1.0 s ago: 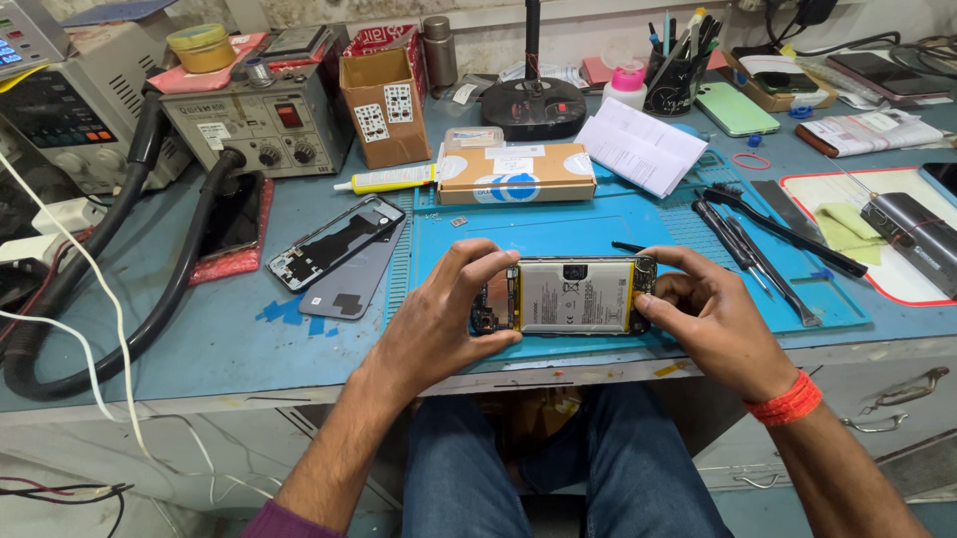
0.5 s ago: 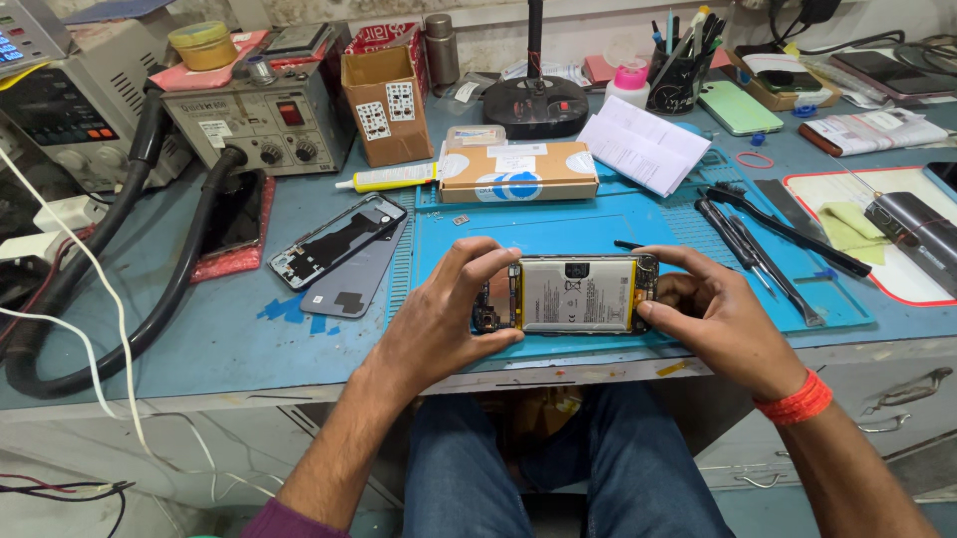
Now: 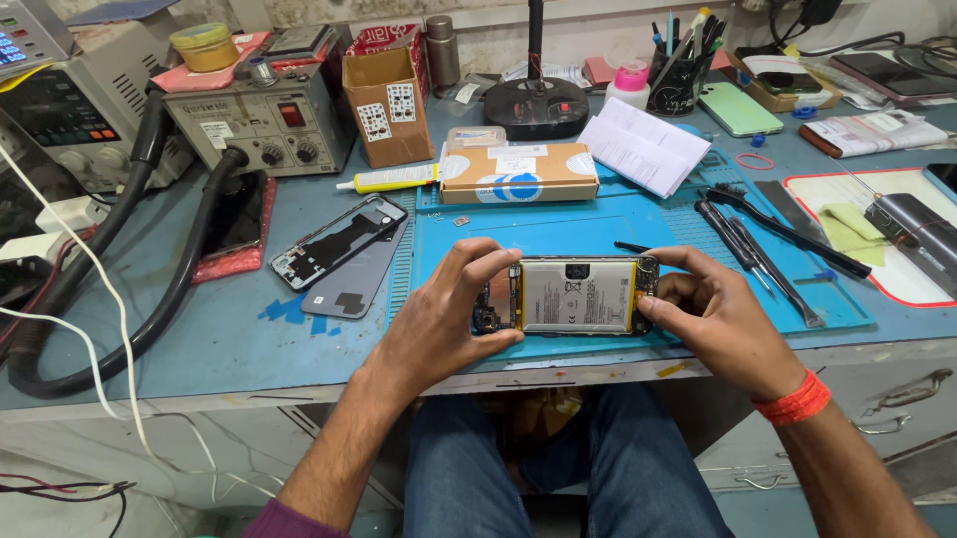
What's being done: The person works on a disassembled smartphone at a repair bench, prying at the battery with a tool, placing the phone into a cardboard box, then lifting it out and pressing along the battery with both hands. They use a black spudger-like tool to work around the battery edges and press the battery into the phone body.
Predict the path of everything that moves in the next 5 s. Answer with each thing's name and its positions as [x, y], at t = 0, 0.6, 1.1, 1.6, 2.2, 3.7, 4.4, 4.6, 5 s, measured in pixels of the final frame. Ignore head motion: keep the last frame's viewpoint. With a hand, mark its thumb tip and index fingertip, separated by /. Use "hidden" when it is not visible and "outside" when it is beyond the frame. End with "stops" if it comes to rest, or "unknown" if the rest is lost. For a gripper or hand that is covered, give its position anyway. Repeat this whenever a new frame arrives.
left hand: [520, 344]/[511, 250] [521, 343]/[512, 250] [515, 304]/[507, 244] [514, 284]/[511, 263] [514, 286]/[517, 262] [513, 287]/[516, 263] [507, 324]/[514, 262] stops

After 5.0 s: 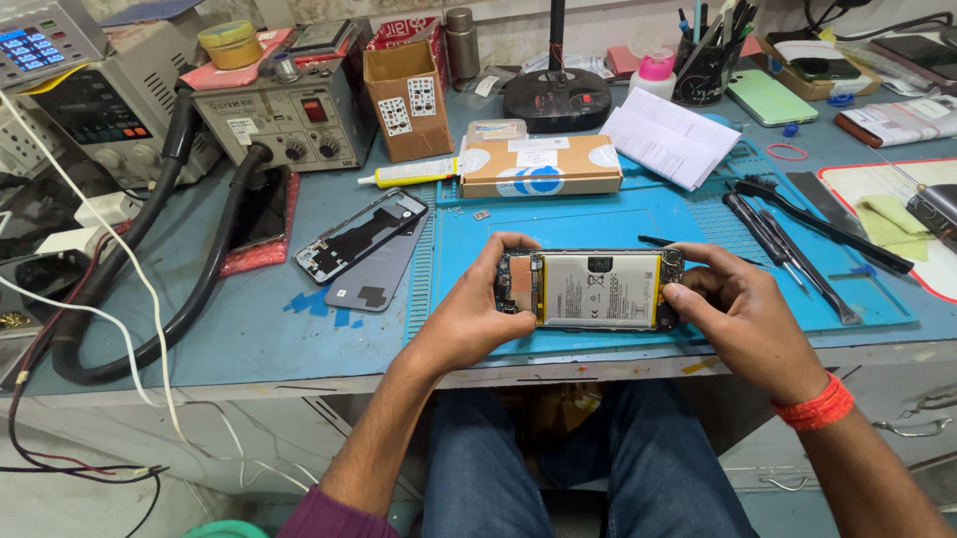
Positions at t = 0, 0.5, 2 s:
left hand: [531, 320]/[536, 254] [531, 315]/[536, 251] [530, 277]/[533, 265]

